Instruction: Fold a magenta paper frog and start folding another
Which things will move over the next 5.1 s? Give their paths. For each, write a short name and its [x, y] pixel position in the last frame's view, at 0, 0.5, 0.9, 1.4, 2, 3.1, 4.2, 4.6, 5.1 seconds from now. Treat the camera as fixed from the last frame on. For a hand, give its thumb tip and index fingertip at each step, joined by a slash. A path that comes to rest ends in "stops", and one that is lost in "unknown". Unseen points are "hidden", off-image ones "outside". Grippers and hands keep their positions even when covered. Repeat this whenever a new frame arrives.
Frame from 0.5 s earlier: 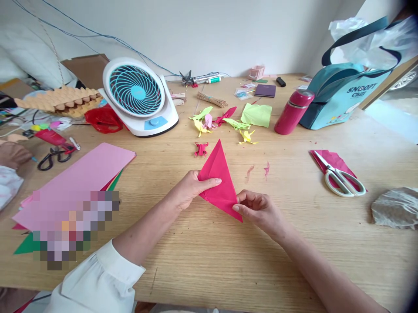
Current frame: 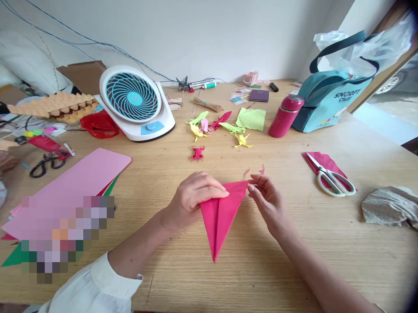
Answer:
folded magenta paper triangle: [221, 213] [228, 216] [237, 201] [228, 201] [230, 205] [222, 207] [216, 201] [221, 209] [219, 207]
white-handled scissors: [329, 177] [329, 177] [329, 177] [329, 177] [329, 177] [329, 177] [269, 197] [245, 205] [242, 212]
left hand: [224, 201]/[230, 198] [216, 201]/[229, 200] [224, 216]/[242, 191] [231, 205]/[228, 197] [234, 208]/[230, 201] [232, 200]/[227, 199] [221, 183]/[219, 186] [219, 183]/[219, 186] [221, 183]/[217, 190]
right hand: [250, 186]/[250, 180] [242, 194]/[228, 201] [242, 194]/[237, 192] [234, 202]/[232, 201] [235, 200]/[239, 207] [227, 208]/[235, 213] unknown

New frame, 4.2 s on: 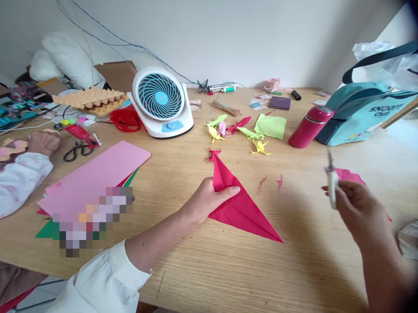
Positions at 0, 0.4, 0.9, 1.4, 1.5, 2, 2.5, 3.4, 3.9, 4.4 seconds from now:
folded magenta paper triangle: [235, 206] [241, 216] [238, 213] [237, 213] [237, 213] [237, 213] [238, 216] [235, 211] [227, 200] [231, 203]
white-handled scissors: [291, 210] [266, 214] [262, 221] [259, 218] [259, 219] [260, 220] [260, 219] [281, 196] [317, 201] [361, 206]
left hand: [242, 189]/[238, 191] [242, 188]/[239, 192] [242, 189]/[236, 195] [242, 192]/[240, 194] [241, 192]/[240, 194] [241, 192]/[243, 191] [244, 195]/[246, 196] [241, 191]/[238, 194] [232, 182]/[230, 182] [233, 183]/[233, 182]

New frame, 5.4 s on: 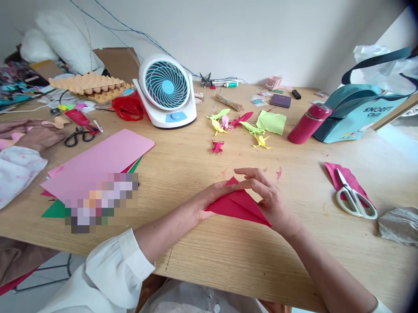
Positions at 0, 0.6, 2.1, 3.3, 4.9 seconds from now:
folded magenta paper triangle: [236, 204] [237, 205] [236, 192] [224, 191] [221, 179]
left hand: [242, 187]/[244, 189] [241, 199]/[242, 197] [234, 184]/[235, 189] [232, 188]/[227, 186] [226, 178]/[220, 172]
right hand: [240, 196]/[233, 190] [240, 194]/[243, 204] [244, 189]/[248, 200] [239, 192]/[244, 207] [270, 176]/[273, 196]

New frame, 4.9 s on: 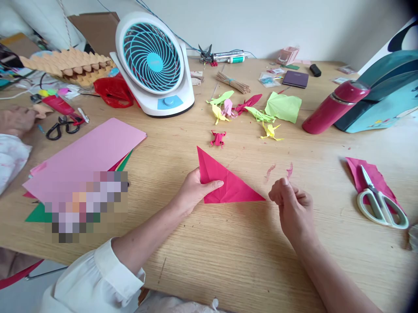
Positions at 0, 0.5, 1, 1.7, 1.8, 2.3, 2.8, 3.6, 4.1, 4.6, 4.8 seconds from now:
folded magenta paper triangle: [221, 182] [223, 186] [224, 188] [229, 193] [228, 193] [239, 205] [245, 204] [246, 202] [245, 204] stops
left hand: [227, 182]/[220, 172] [227, 185]/[221, 176] [229, 189]/[223, 175] [229, 190]/[224, 177] [229, 188]/[223, 175] [220, 183]/[224, 165] [232, 212]/[243, 207] [235, 234]/[248, 227] [234, 212]/[242, 203] [236, 207]/[240, 196] [236, 206]/[239, 196]

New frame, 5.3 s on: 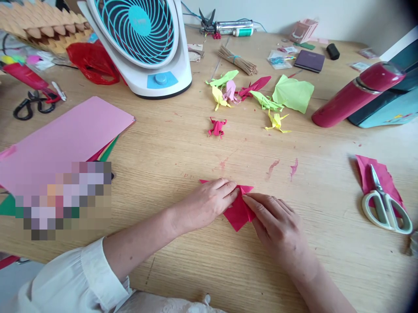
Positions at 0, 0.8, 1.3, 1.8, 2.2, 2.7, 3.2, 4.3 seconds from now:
right hand: [252, 211]/[241, 198] [251, 220]/[237, 205] stops

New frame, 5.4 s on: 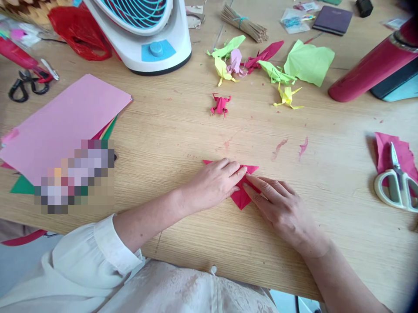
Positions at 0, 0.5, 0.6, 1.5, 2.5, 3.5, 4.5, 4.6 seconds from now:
left hand: [238, 188]/[246, 169] [240, 192]/[246, 170] [240, 192]/[246, 170] [245, 199]/[247, 170] stops
right hand: [257, 201]/[240, 186] [254, 201]/[242, 185] [254, 201]/[241, 185] [253, 202]/[241, 186] [253, 195]/[242, 182] [272, 212]/[260, 196] [257, 197]/[250, 189] [257, 198]/[249, 188]

